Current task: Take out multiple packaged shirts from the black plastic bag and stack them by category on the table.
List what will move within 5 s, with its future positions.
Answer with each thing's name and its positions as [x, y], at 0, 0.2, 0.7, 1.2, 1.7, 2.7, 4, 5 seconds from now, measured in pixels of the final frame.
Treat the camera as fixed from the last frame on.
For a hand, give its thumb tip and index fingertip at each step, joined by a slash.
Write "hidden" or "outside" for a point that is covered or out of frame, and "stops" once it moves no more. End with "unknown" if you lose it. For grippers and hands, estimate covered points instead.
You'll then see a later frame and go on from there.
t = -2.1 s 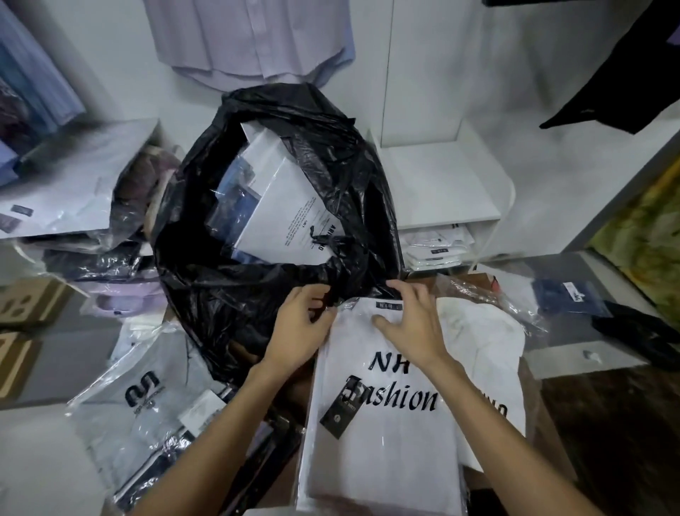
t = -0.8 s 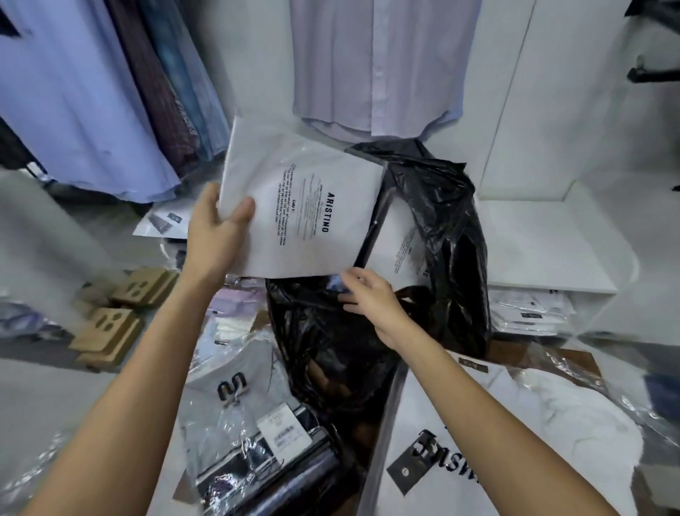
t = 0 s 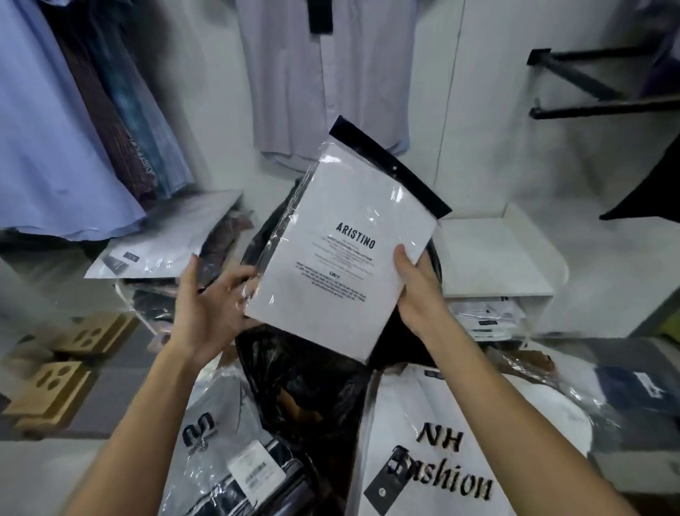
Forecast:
flat white ARISTINO shirt pack with black header: [345, 247] [383, 256] [444, 241] [471, 263] [589, 432] [279, 387] [628, 480] [577, 475]
crumpled white shirt in clear ARISTINO bag: [558, 420] [558, 420] [558, 420] [558, 420] [558, 420] [558, 420] [542, 468] [565, 326]
left hand: [211, 254]/[260, 273] [332, 278]/[344, 285] [454, 271]/[451, 249] [431, 244]/[418, 232] [545, 401]/[543, 372] [232, 372]/[219, 366] [518, 396]/[513, 381] [533, 308]/[516, 304]
right hand: [393, 248]/[393, 238] [432, 243]/[438, 239] [420, 242]/[436, 220] [524, 227]/[520, 220] [605, 402]/[644, 399] [301, 355]/[307, 327] [660, 473]/[654, 452] [590, 468]/[617, 456]

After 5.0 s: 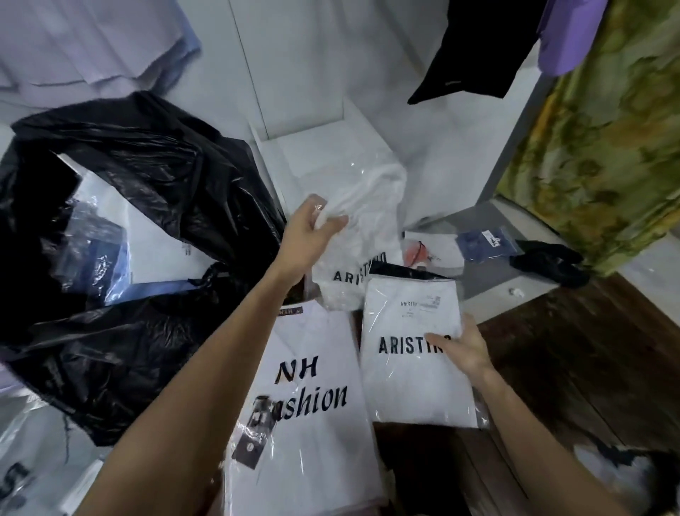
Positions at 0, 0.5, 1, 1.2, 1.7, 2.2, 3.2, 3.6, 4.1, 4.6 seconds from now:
flat white ARISTINO shirt pack with black header: [416, 349] [375, 336] stops
crumpled white shirt in clear ARISTINO bag: [359, 234] [313, 221] [30, 389] outside outside outside stops
flat white ARISTINO shirt pack with black header: [165, 245] [165, 245] [165, 245] [165, 245] [165, 245] [147, 232] outside outside outside [240, 238]
left hand: [346, 219]/[333, 219] [269, 162]/[257, 149] outside outside outside [119, 254]/[113, 255] outside outside outside/[38, 190] [204, 220]/[201, 210]
right hand: [427, 337]/[446, 319] [367, 233]/[381, 200] [104, 333]/[109, 290] outside/[4, 375] [61, 445]/[62, 421] [141, 233]/[153, 219] [89, 236]/[99, 280] [74, 258]/[62, 195] outside/[19, 177] [272, 184]/[282, 176]

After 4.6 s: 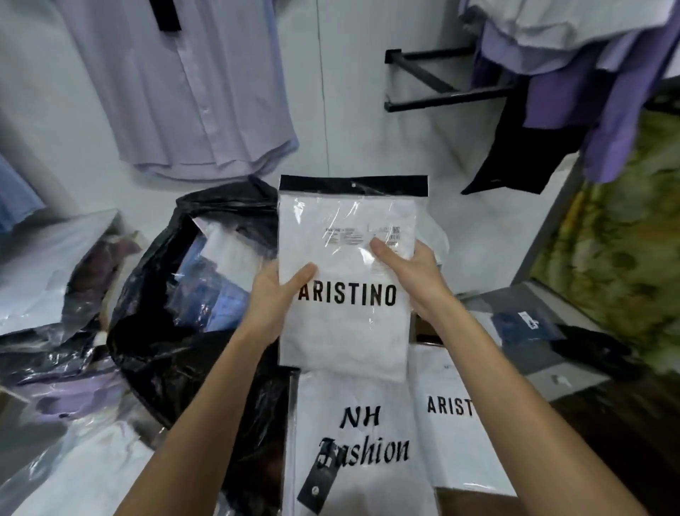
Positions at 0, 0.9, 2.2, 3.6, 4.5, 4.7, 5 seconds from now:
flat white ARISTINO shirt pack with black header: [347, 282] [466, 403] stops
white shirt pack with winged ARISTINO logo: [228, 250] [228, 250] [213, 259] [271, 282] [341, 246] [371, 254] [421, 292]
left hand: [311, 268]/[307, 260] [424, 379]/[427, 356] [204, 276]/[209, 288] [289, 258]/[281, 260] [314, 193]/[296, 169] [309, 215]/[300, 204] [380, 293]/[375, 274]
right hand: [372, 244]/[374, 239] [474, 383]/[492, 357] [252, 300]/[236, 273] [282, 252]/[291, 176] [374, 229]/[371, 220] [408, 239]/[404, 232] [456, 280]/[465, 264]

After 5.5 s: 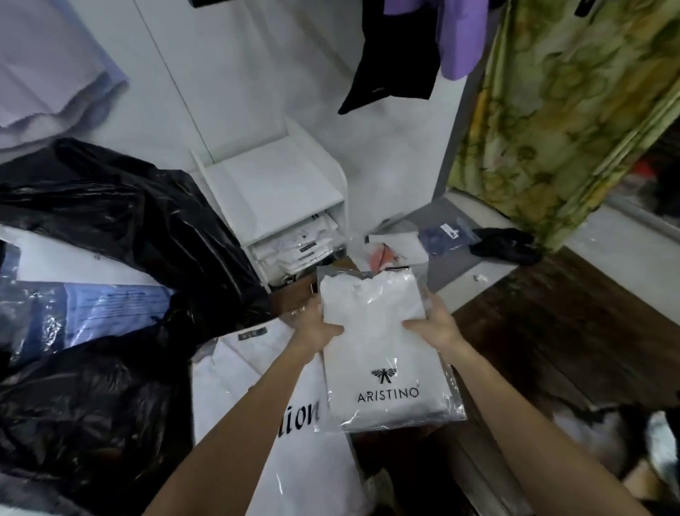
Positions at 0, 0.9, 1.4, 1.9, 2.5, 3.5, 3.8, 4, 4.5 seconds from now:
white shirt pack with winged ARISTINO logo: [380, 349] [363, 340] [363, 340] [363, 340] [363, 340] [363, 340] [363, 340] [363, 340] hidden
flat white ARISTINO shirt pack with black header: [74, 261] [74, 261] [23, 263] outside [38, 247] [244, 180] [326, 227] [367, 304] [371, 346]
left hand: [349, 333]/[331, 307] [62, 309]/[56, 306] [28, 276]/[24, 287] outside [22, 288]/[17, 266] [156, 193]/[144, 161] [280, 238]/[275, 234] [329, 300]/[326, 303] [327, 340]/[317, 325]
right hand: [400, 327]/[414, 299] [104, 325]/[93, 297] [86, 307]/[90, 257] outside [99, 216]/[121, 195] [309, 189]/[306, 176] [370, 219]/[379, 210] [413, 275]/[410, 279] [398, 325]/[415, 300]

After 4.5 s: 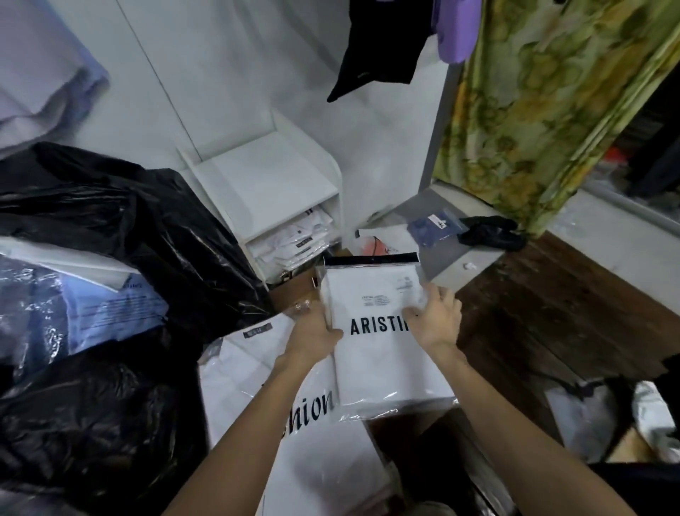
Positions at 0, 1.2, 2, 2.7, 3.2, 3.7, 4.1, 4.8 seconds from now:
flat white ARISTINO shirt pack with black header: [69, 264] [46, 260] outside [80, 298] [162, 216] [266, 180] [375, 299] [357, 331]
left hand: [337, 333]/[325, 318] [94, 276]/[100, 292] outside [121, 261]/[109, 257] [82, 203]/[50, 184] [238, 190]/[226, 186] [345, 296]/[342, 285] [264, 300]/[249, 288]
right hand: [405, 313]/[420, 288] [122, 292]/[113, 266] outside/[18, 200] [116, 265]/[84, 199] [240, 178]/[247, 184] [335, 177]/[338, 177] [404, 296]/[407, 279] [307, 299]/[309, 275]

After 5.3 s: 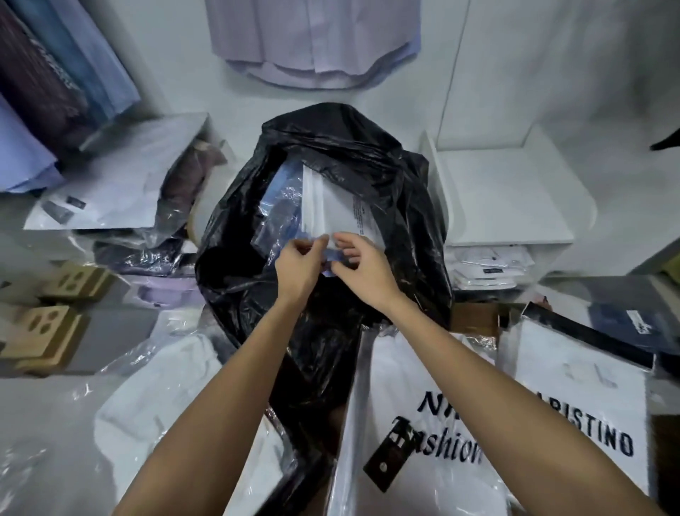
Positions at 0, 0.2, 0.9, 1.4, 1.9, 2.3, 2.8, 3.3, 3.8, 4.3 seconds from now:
flat white ARISTINO shirt pack: [340, 213] [340, 216] [295, 142] [333, 180] [409, 222] [508, 161] [586, 375] [573, 428] [570, 407] [570, 407]
flat white ARISTINO shirt pack with black header: hidden hidden hidden hidden hidden [350, 225] [350, 225] [350, 225] [350, 225] [328, 213]
left hand: [326, 235]/[319, 249] [330, 247]/[335, 256] [232, 179]/[189, 160] [282, 188]/[276, 180] [365, 149]/[356, 73] [410, 146]/[399, 124] [554, 354]/[546, 329] [547, 398]/[529, 366] [372, 287]/[376, 285] [321, 237]/[324, 253]
right hand: [333, 266]/[334, 239] [339, 262]/[347, 230] [334, 154]/[332, 135] [404, 160]/[501, 71] [422, 179]/[445, 187] [578, 153]/[569, 148] [626, 369]/[650, 361] [608, 405]/[651, 400] [377, 277]/[383, 260] [333, 262]/[334, 236]

